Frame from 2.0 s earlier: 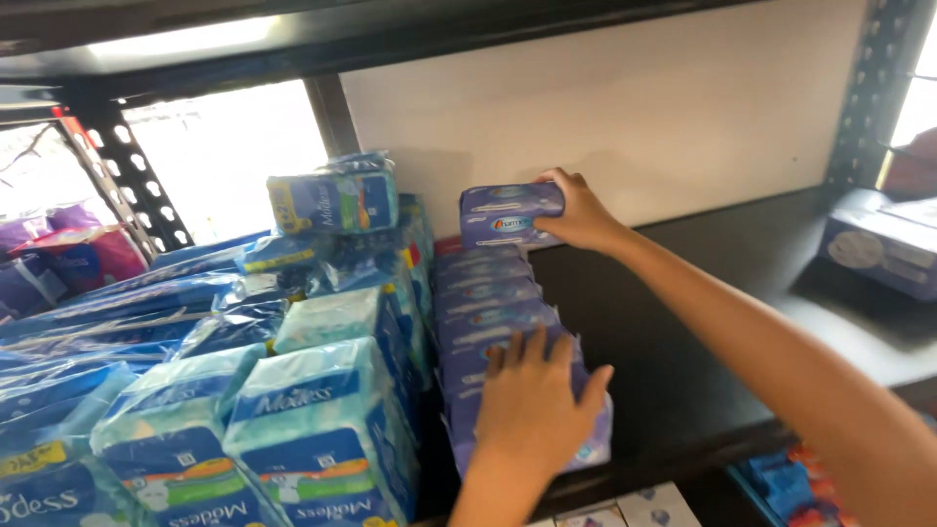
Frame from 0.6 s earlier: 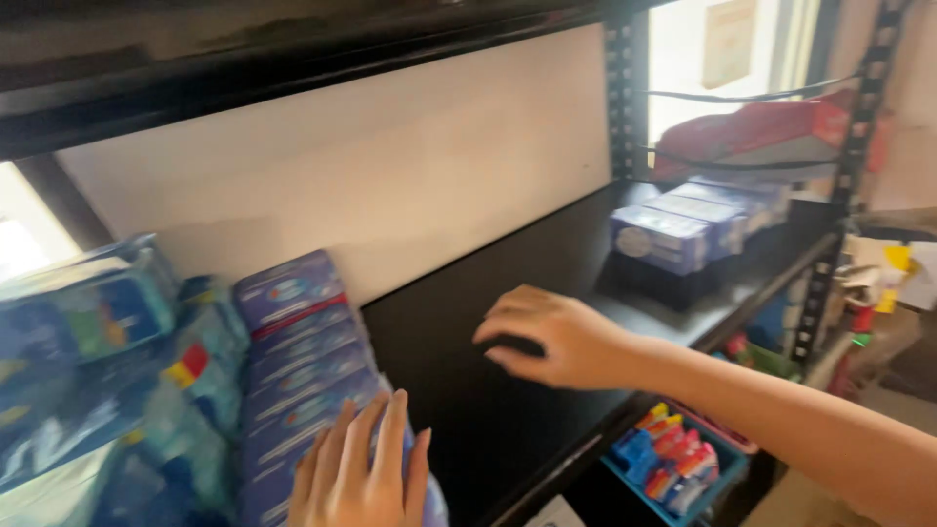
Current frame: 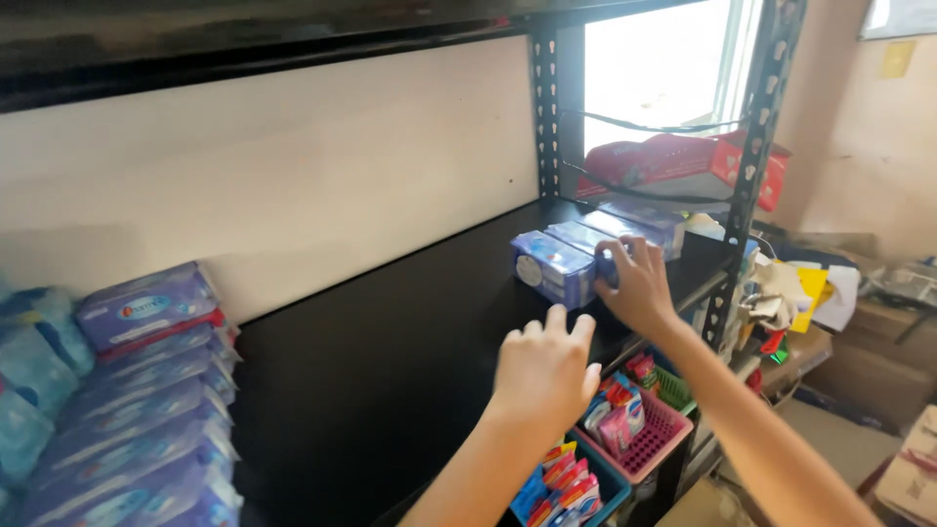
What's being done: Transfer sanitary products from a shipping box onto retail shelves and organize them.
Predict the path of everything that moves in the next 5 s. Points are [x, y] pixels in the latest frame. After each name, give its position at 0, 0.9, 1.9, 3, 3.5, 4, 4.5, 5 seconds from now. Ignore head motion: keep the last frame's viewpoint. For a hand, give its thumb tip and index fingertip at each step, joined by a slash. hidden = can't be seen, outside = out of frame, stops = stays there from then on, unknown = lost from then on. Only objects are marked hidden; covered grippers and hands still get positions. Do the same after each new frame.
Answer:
purple Charmee pantyliner pack: [552, 266] [484, 284] [332, 282] [54, 233] [155, 240] [82, 269] [141, 323] [167, 320]
purple Charmee pantyliner pack: [587, 247] [580, 284] [546, 312] [348, 370] [231, 312] [182, 288] [141, 267] [128, 302]
left hand: [592, 368]/[578, 325] [521, 278]/[478, 270] [328, 308]/[274, 263] outside outside outside outside [61, 358]/[56, 298]
right hand: [597, 284]/[599, 249] [587, 293]/[604, 259] [573, 332]/[567, 285] [376, 381]/[371, 329] [214, 324]/[186, 276] [169, 299]/[124, 261] [191, 300]/[134, 266] [131, 342]/[154, 311]

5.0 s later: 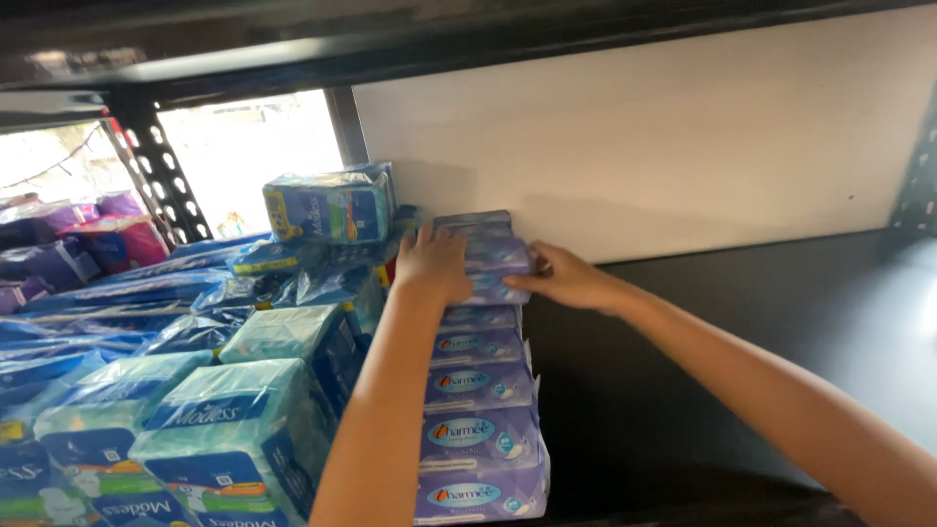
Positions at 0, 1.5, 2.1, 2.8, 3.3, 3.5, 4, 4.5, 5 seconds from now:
purple Charmee pantyliner pack: outside outside outside outside [922, 348] [857, 344] [615, 222] [387, 233] [330, 256]
purple Charmee pantyliner pack: outside outside outside outside outside outside [825, 287] [563, 296] [502, 303]
left hand: [458, 281]/[460, 235] [694, 269]/[672, 211] outside outside [908, 370]/[874, 309] [855, 363]/[807, 308] [636, 236]/[563, 218] [400, 230]/[377, 218] [375, 257]/[202, 163]
right hand: [508, 284]/[514, 263] [775, 330]/[776, 304] outside outside outside outside [887, 314]/[846, 286] [602, 308]/[599, 267] [528, 304]/[532, 256]

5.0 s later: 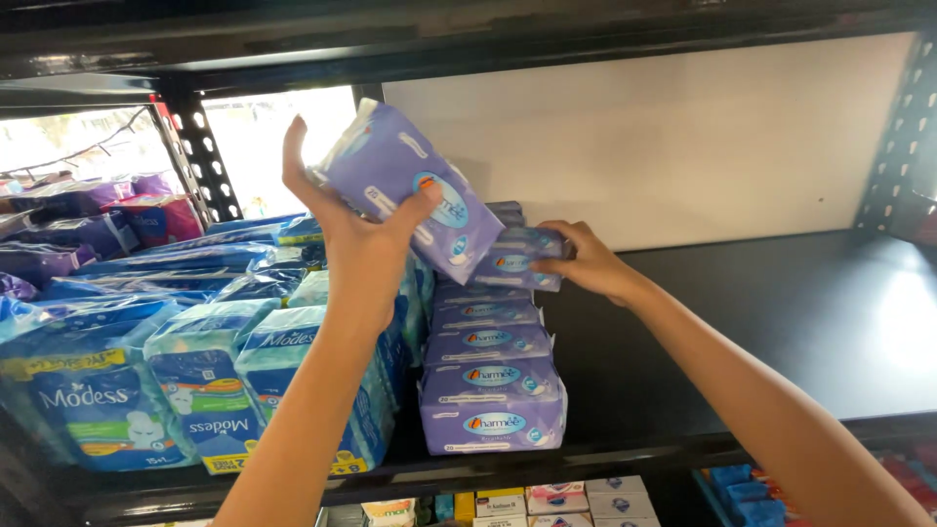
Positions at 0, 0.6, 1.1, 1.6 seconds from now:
purple Charmee pantyliner pack: [410, 190] [500, 220] [508, 270] [533, 285]
left hand: [436, 197]/[318, 124] [511, 206]/[438, 192] [510, 287]/[521, 256] [528, 297]/[522, 235]
right hand: [534, 267]/[538, 229] [578, 222]/[536, 228] [537, 301]/[547, 256] [576, 283]/[587, 253]

